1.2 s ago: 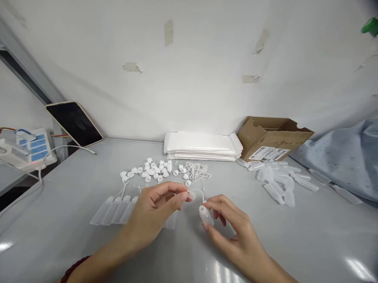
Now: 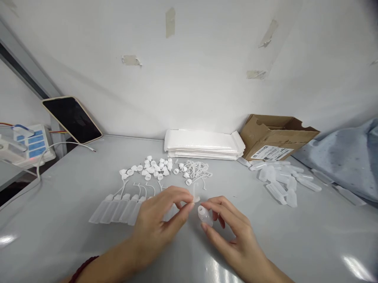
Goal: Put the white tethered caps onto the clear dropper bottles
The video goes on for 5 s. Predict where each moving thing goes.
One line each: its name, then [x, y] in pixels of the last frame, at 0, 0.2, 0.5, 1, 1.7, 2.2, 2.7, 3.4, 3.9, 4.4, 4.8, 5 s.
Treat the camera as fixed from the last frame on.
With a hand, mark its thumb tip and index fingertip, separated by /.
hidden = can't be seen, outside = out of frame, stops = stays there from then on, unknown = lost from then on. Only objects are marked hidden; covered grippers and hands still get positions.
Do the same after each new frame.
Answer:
clear dropper bottle: [206, 216] [208, 216] [209, 216] [208, 214] [205, 226] [182, 217] [179, 216] [180, 216] [181, 220] stops
white tethered cap: [196, 198] [202, 205] [204, 208] [205, 209] [208, 207] [186, 201] [183, 200] [183, 201] [183, 203] stops
clear dropper bottle: hidden hidden hidden hidden hidden hidden hidden hidden hidden [265, 177] [260, 175] [256, 177]
white tethered cap: hidden hidden hidden hidden hidden hidden hidden hidden hidden hidden [212, 172] [208, 179]
left hand: [188, 204]/[193, 203] [189, 216]/[203, 213] [192, 217]/[206, 217] [189, 235]/[207, 221] [203, 243]/[211, 204] [180, 226]/[190, 209] [177, 226]/[186, 211] [176, 229]/[184, 210] [189, 192]/[192, 190] [207, 188]/[207, 194] [213, 177]/[213, 184] [210, 168]/[209, 172]
right hand: [207, 223]/[199, 209] [208, 222]/[202, 209] [210, 222]/[202, 209] [210, 225]/[202, 204] [210, 223]/[199, 209] [203, 218]/[195, 208] [202, 222]/[194, 213] [214, 206]/[206, 198] [262, 181]/[255, 177] [273, 179]/[264, 175] [261, 174]/[257, 172] [259, 173]/[254, 174]

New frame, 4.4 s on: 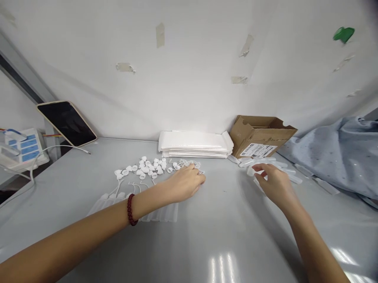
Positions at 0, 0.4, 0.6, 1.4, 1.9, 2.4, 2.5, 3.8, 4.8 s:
clear dropper bottle: [252, 172] [248, 171] [244, 172] [219, 178] [209, 197] [211, 194] [211, 195] [196, 215] [197, 218]
white tethered cap: hidden [202, 168] [197, 174] [185, 183] [194, 204] [197, 206] [197, 206] [194, 204] [198, 204]
left hand: [199, 183]/[199, 189] [203, 172]/[203, 179] [198, 163]/[199, 168] [180, 180]/[179, 187] [184, 188]/[186, 195] [185, 196]/[191, 194] [187, 203]/[192, 204] [189, 206]/[192, 211] [198, 234]/[203, 200]
right hand: [259, 173]/[251, 170] [249, 170]/[245, 168] [247, 169]/[243, 170] [216, 180]/[211, 181] [198, 200]/[195, 197] [198, 197]/[195, 199] [197, 197]/[194, 200] [185, 217]/[180, 210] [192, 211]/[186, 220]

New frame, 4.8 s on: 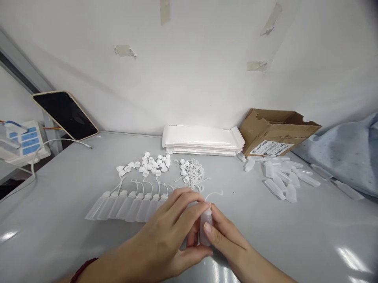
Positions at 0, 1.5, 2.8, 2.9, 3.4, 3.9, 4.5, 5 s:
clear dropper bottle: [206, 227] [205, 226] [195, 226] [192, 223] [187, 212] [185, 210] stops
white tethered cap: [207, 210] [206, 209] [198, 209] [195, 207] [189, 197] stops
left hand: [207, 243]/[214, 207] [197, 232]/[212, 206] [189, 230]/[198, 218] [186, 227]/[198, 212] [183, 221]/[191, 200] [183, 219]/[190, 198] [191, 224]/[191, 195] [191, 212]/[192, 190]
right hand: [201, 220]/[194, 229] [203, 211]/[202, 217] [197, 206]/[193, 214] [196, 208]/[191, 213] [202, 200]/[186, 198] [202, 192]/[187, 183] [222, 187]/[214, 179] [341, 176]/[340, 171]

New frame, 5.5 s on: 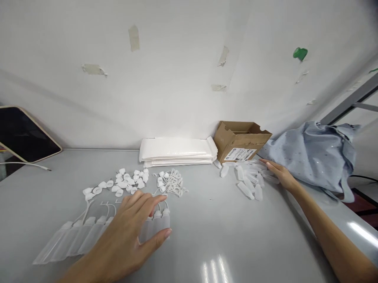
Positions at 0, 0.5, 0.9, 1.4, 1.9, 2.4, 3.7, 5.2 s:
pile of clear dropper bottles: [249, 177] [246, 180] [241, 185] [233, 185] [233, 185] [235, 187] [216, 180] [211, 180]
left hand: [165, 225]/[166, 202] [232, 177]/[229, 168] [240, 187]/[229, 177] [211, 175]/[211, 168] [210, 196]/[206, 187] [222, 185]/[219, 178] [175, 218]/[179, 223] [142, 175]/[146, 175]
right hand: [266, 162]/[258, 161] [256, 171]/[255, 166] [249, 178]/[247, 173] [236, 231]/[254, 186] [252, 189]/[257, 169] [241, 227]/[249, 175] [240, 166]/[241, 161] [184, 208]/[180, 200]

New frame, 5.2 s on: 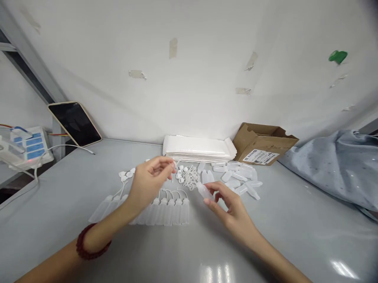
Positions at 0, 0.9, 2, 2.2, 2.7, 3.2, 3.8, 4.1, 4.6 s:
clear dropper bottle: [205, 192] [202, 206] [201, 210] [205, 210] [198, 211] [199, 215] [196, 213] stops
white tethered cap: [174, 165] [197, 195] [200, 198] [203, 196] [198, 197] [198, 202] hidden hidden hidden
left hand: [173, 163]/[175, 164] [190, 201]/[198, 199] [192, 206]/[200, 203] [200, 215]/[201, 194] [193, 218]/[200, 197] [194, 213]/[199, 203] [194, 216]/[197, 204] stops
right hand: [206, 197]/[202, 190] [204, 214]/[197, 201] [203, 215]/[200, 195] [209, 211]/[201, 194] [205, 201]/[199, 197] [197, 206]/[193, 208] [204, 194]/[196, 182] [201, 192]/[191, 179] [205, 192]/[195, 191]

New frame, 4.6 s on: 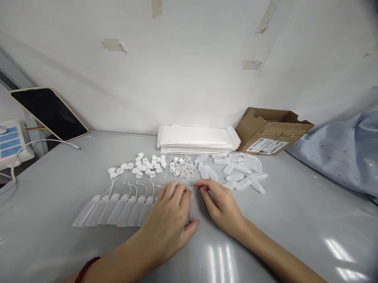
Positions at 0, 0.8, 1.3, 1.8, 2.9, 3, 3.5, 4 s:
clear dropper bottle: [193, 209] [190, 214] [192, 214] [191, 213] [192, 217] stops
clear dropper bottle: hidden hidden hidden hidden [200, 167] [200, 166] [216, 168] [208, 184]
white tethered cap: hidden hidden hidden hidden hidden hidden [173, 165] [199, 194]
left hand: [193, 215]/[193, 201] [188, 226]/[194, 205] [164, 166]/[164, 167] [166, 169]/[166, 168] [167, 172]/[164, 170] [168, 172]/[164, 170] [171, 167]/[170, 175] [190, 200]/[187, 215]
right hand: [204, 190]/[193, 188] [198, 205]/[194, 205] [201, 202]/[197, 205] [191, 231]/[189, 201] [201, 172]/[201, 165] [201, 174]/[201, 166] [215, 169]/[213, 167] [205, 189]/[206, 184]

